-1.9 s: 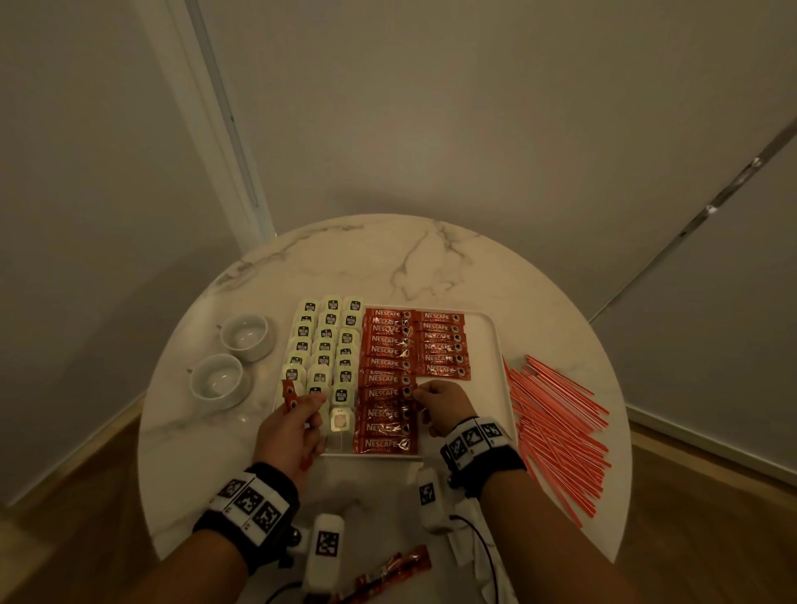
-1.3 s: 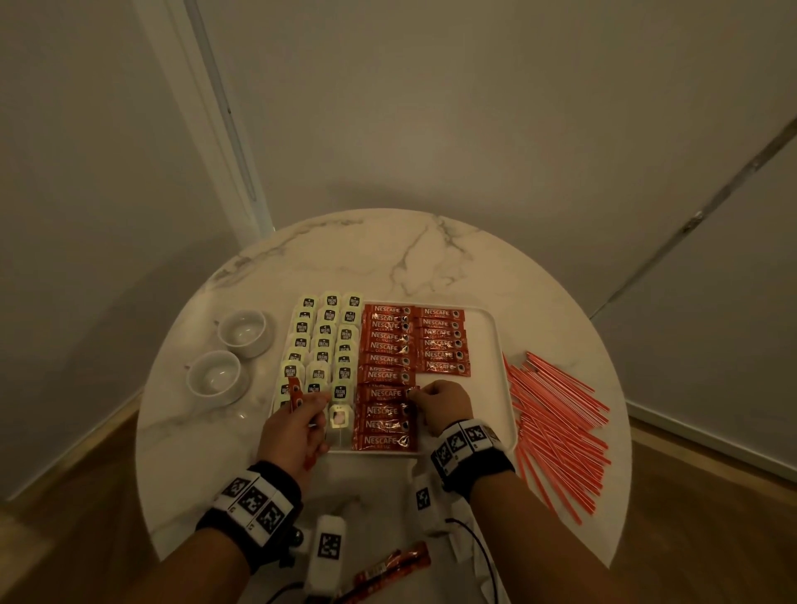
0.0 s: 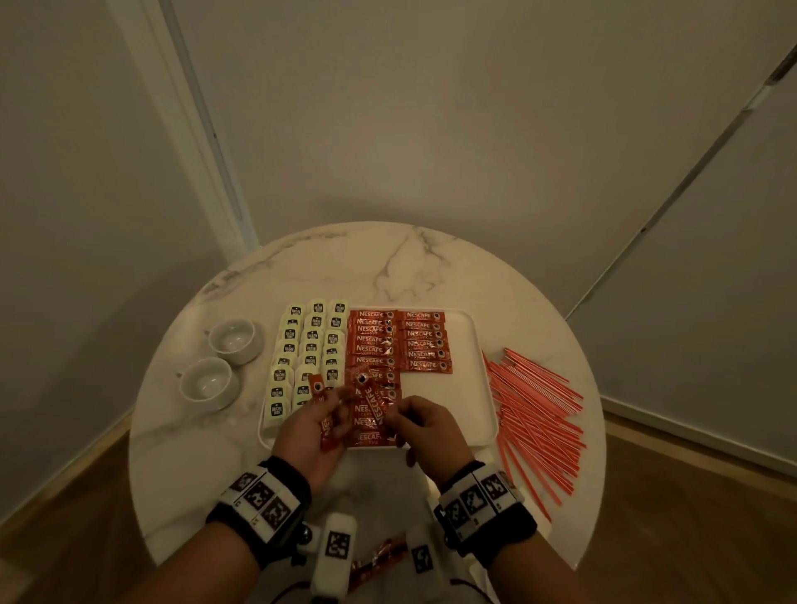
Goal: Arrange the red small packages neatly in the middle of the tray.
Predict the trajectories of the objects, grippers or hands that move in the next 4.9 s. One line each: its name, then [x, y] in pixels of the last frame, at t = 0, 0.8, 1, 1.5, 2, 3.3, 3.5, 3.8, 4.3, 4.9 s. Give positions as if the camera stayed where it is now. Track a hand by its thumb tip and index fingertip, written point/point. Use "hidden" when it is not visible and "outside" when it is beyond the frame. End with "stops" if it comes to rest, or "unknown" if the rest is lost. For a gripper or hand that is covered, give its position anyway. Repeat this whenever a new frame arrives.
red Nescafe sachet: [372, 401] [385, 465] [389, 428] [426, 365] [429, 377] stops
red Nescafe sachet: [323, 406] [353, 447] [334, 423] [306, 411] [302, 414] [316, 419] [336, 447] [371, 440] [409, 411] [430, 393]
left hand: [336, 391]/[357, 388] [372, 475]/[375, 466] [356, 438]/[355, 446] [317, 426]/[329, 422] [311, 432]/[322, 427] [325, 436]/[335, 434] [351, 434]/[369, 439] [393, 430]/[401, 440] [383, 416]/[386, 431] [367, 414]/[371, 426]
right hand: [387, 415]/[386, 422] [404, 449]/[402, 452] [423, 419]/[417, 421] [456, 372]/[449, 364] [457, 377]/[456, 365] [428, 416]/[420, 375] [395, 404]/[390, 381] [384, 396]/[382, 408] [436, 396]/[431, 401] [456, 393]/[456, 392]

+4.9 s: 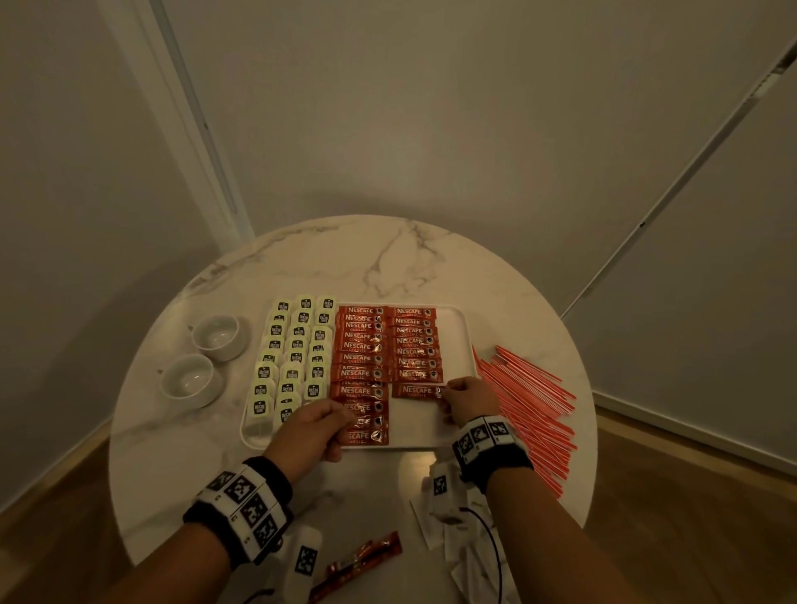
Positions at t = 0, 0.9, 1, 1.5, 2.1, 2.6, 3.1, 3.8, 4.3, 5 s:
red Nescafe sachet: [349, 564] [349, 564] [349, 564] [349, 564] [349, 564] [352, 556] [356, 510] [361, 437] [367, 418] [418, 354]
red Nescafe sachet: [367, 559] [367, 559] [367, 559] [367, 559] [367, 559] [370, 558] [356, 507] [335, 429] [319, 406] [281, 404]
left hand: [349, 414]/[353, 426] [346, 423]/[348, 433] [344, 424]/[347, 434] [341, 427]/[346, 435] [338, 426]/[344, 433] [352, 587]/[340, 534] [339, 569]/[343, 546] [361, 428]/[360, 444] [344, 421]/[347, 419] [276, 418]/[287, 408]
right hand: [445, 391]/[444, 391] [439, 385]/[435, 380] [439, 384]/[435, 380] [423, 386]/[430, 375] [420, 386]/[427, 376] [423, 418]/[432, 410] [362, 602]/[382, 578] [370, 458]/[367, 412] [403, 418]/[392, 405] [444, 355]/[445, 347]

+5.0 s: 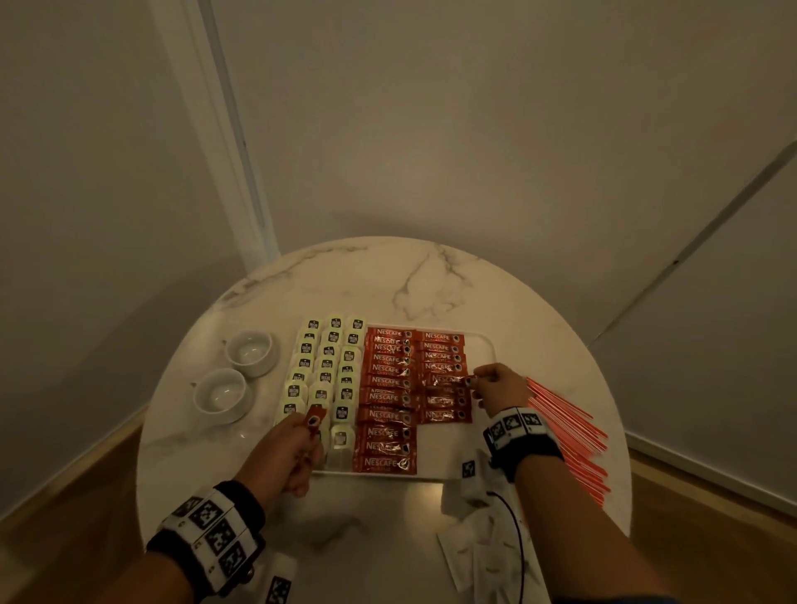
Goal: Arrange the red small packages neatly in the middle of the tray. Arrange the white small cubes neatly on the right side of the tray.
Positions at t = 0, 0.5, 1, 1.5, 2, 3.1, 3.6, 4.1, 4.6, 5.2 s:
red Nescafe sachet: [313, 426] [325, 437] [377, 427] [434, 399] [434, 361] [445, 359] [446, 357] [447, 383] stops
left hand: [309, 440]/[319, 430] [318, 453]/[311, 450] [376, 431]/[380, 438] [384, 418]/[385, 429] [376, 406]/[380, 420] [367, 414]/[379, 413] [370, 415]/[382, 414] [388, 451]/[396, 444] [478, 576]/[459, 512] [416, 496]/[420, 483]
right hand: [473, 383]/[475, 376] [471, 377]/[470, 368] [423, 388]/[421, 391] [455, 401]/[449, 391] [454, 371]/[451, 363] [466, 358]/[466, 355] [472, 361]/[469, 353] [495, 404]/[491, 399] [482, 576]/[493, 521] [487, 473]/[478, 464]

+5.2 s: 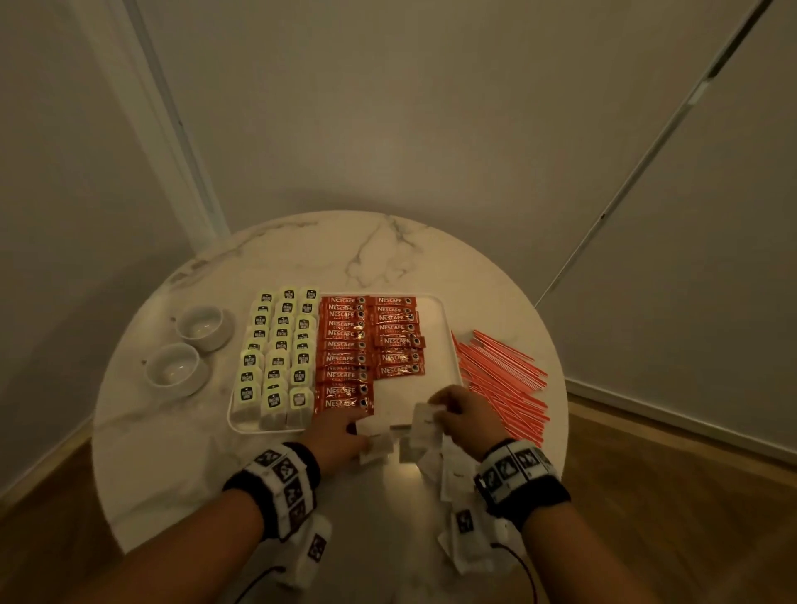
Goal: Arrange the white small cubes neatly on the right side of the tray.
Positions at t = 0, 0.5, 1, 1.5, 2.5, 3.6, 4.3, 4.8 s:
white sugar packet: [427, 421] [389, 395] [388, 394] [414, 395] [415, 389] hidden hidden hidden
white sugar packet: [374, 431] [346, 432] [358, 426] [388, 392] [395, 388] [396, 390] [390, 376] [397, 384]
left hand: [372, 439]/[376, 429] [344, 442]/[349, 431] [356, 433]/[360, 420] [390, 401]/[392, 392] [392, 392]/[393, 381] [398, 401]/[397, 379] [396, 401]/[398, 384] [392, 400]/[395, 386]
right hand: [437, 412]/[429, 406] [398, 391]/[405, 375] [391, 389]/[397, 372] [420, 400]/[419, 393] [430, 389]/[430, 381] [397, 404]/[398, 367] [392, 398]/[395, 360] [405, 385]/[401, 358]

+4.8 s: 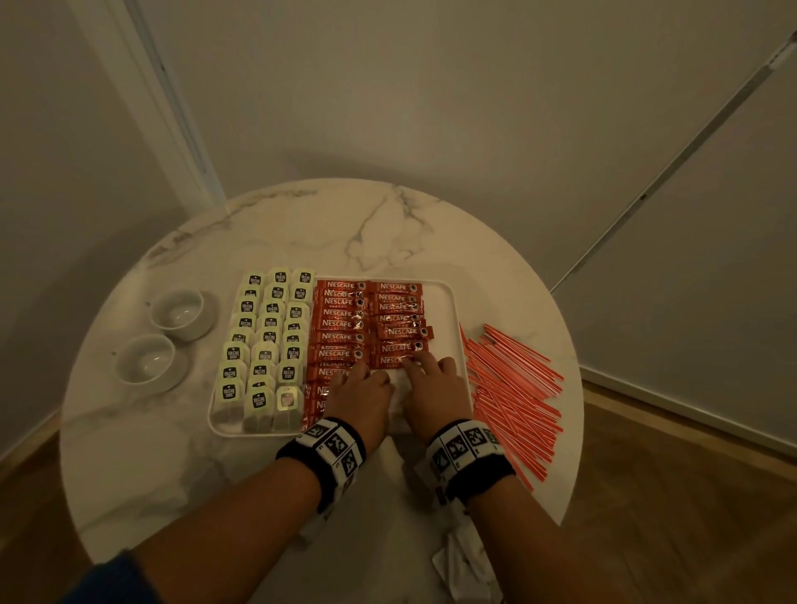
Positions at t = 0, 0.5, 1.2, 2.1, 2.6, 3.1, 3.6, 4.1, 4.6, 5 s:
white sugar packet: hidden [418, 405] [416, 385] [415, 379] [415, 371] stops
white sugar packet: [396, 387] [396, 405] [394, 386] [394, 379] [388, 371] stops
white sugar packet: hidden hidden hidden hidden hidden hidden [388, 431] [396, 404] [386, 392] [389, 396]
white sugar packet: hidden hidden hidden hidden hidden hidden [453, 458] [415, 431] [416, 391] [412, 396]
left hand: [390, 405]/[395, 388] [388, 399]/[395, 380] [392, 396]/[392, 372] [389, 394]/[393, 370] [438, 474]/[430, 439] [433, 490]/[435, 466] [404, 440]/[404, 416] [398, 417]/[401, 408] [378, 396]/[377, 401] [381, 403]/[387, 383]
right hand: [405, 389]/[402, 357] [423, 414]/[417, 386] [415, 395]/[419, 359] [416, 388]/[412, 360] [468, 442]/[475, 436] [450, 490]/[453, 461] [461, 442]/[456, 431] [431, 432]/[424, 409] [433, 384]/[425, 371] [413, 413]/[412, 383]

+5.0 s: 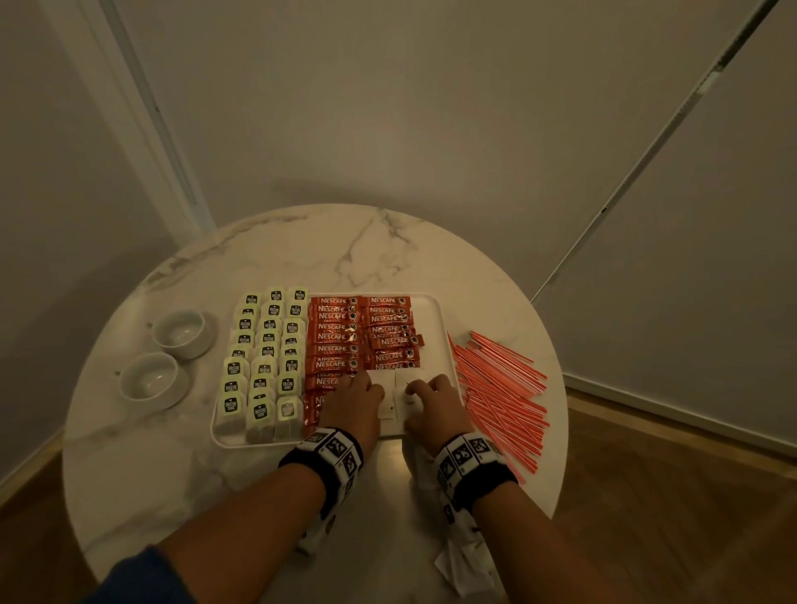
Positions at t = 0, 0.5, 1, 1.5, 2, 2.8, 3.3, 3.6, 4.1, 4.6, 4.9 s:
left hand: [377, 408]/[382, 389] [384, 402]/[387, 383] [385, 411]/[380, 372] [363, 421]/[365, 397] [360, 419]/[363, 397] [384, 417]/[396, 404] [378, 398]/[388, 378] [381, 402]/[388, 380] [379, 401]/[387, 379] [378, 403]/[393, 376] [391, 406]/[392, 374]
right hand: [408, 416]/[405, 388] [411, 406]/[409, 385] [407, 398]/[409, 374] [380, 411]/[381, 386] [381, 403]/[375, 383] [416, 408]/[406, 383] [407, 408]/[405, 384] stops

